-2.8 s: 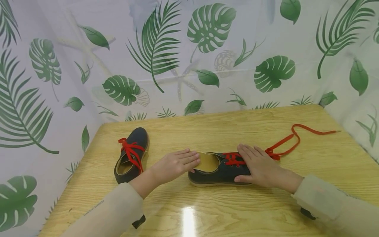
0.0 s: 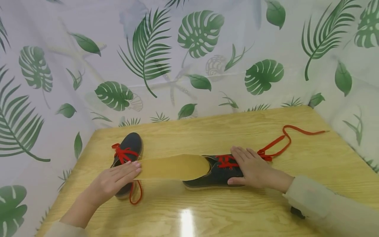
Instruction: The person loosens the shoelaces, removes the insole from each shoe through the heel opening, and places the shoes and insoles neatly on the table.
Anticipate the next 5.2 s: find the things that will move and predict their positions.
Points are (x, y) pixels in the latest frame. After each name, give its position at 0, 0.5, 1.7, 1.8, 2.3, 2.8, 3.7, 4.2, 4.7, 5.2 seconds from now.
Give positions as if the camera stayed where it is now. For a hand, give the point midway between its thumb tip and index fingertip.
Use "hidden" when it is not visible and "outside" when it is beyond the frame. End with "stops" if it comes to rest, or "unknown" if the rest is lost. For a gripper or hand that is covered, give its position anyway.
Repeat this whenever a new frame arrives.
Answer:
tan insole: (167, 169) (160, 185) (148, 210) stops
left hand: (146, 168) (139, 185) (131, 220) (131, 219) (130, 219) (136, 212) (156, 177) (167, 165) (179, 159) (191, 147)

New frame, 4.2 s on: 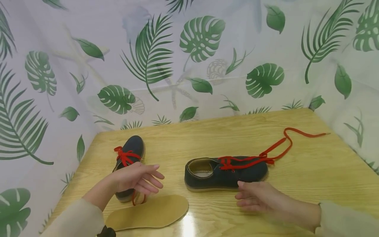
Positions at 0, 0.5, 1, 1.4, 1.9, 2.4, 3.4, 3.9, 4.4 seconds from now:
navy shoe with loose red laces: (226, 173) (226, 173) (226, 173) (226, 173) (224, 170) (222, 163) (226, 159) (233, 158) (245, 154)
left hand: (170, 168) (181, 161) (193, 149) (203, 149) (207, 154) (208, 157) (219, 159) (227, 157) (239, 154)
right hand: (240, 181) (237, 180) (228, 180) (229, 178) (227, 173) (232, 167) (236, 158) (242, 154) (255, 152)

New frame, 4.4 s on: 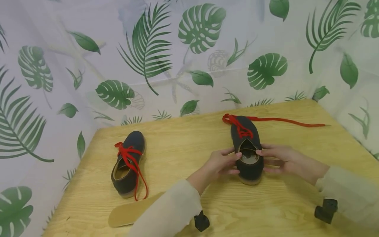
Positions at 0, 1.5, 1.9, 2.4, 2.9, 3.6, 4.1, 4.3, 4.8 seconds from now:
navy shoe with loose red laces: (247, 148) (280, 143) (288, 142) (295, 140) stops
left hand: (241, 148) (273, 143) (280, 141) (288, 141) (287, 142) (271, 136) (253, 134) (247, 135) (231, 138)
right hand: (257, 146) (290, 140) (299, 139) (308, 137) (310, 136) (301, 124) (287, 126) (279, 126) (262, 133)

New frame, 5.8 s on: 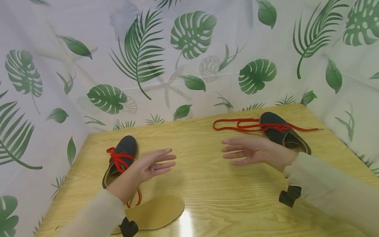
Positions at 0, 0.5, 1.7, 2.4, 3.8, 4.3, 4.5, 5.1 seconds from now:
navy shoe with tied red laces: (120, 167) (120, 167) (120, 167) (121, 170) (148, 161) (157, 159) (162, 159) (174, 157)
left hand: (178, 148) (158, 151) (109, 170) (121, 172) (146, 160) (156, 158) (160, 157) (171, 156)
right hand: (226, 140) (203, 142) (152, 158) (141, 165) (163, 158) (172, 156) (177, 156) (187, 154)

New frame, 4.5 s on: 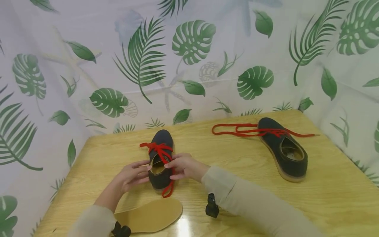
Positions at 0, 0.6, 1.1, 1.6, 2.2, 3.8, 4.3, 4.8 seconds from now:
navy shoe with tied red laces: (161, 161) (173, 160) (181, 160) (187, 161) (199, 162) (217, 176) (217, 171) (218, 171)
left hand: (160, 160) (170, 159) (179, 159) (183, 159) (194, 161) (206, 171) (205, 164) (200, 170)
right hand: (176, 158) (186, 157) (195, 159) (200, 159) (212, 161) (237, 172) (228, 158) (227, 158)

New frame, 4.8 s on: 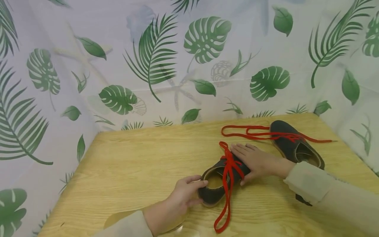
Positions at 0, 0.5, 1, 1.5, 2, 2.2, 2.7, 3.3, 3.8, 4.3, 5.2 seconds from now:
navy shoe with tied red laces: (227, 175) (229, 174) (230, 170) (232, 169) (232, 168) (232, 168) (231, 169) (231, 168) hidden hidden (231, 168)
left hand: (209, 173) (206, 169) (204, 159) (204, 157) (204, 156) (203, 156) (203, 156) (200, 151) (205, 151) (221, 157) (235, 161)

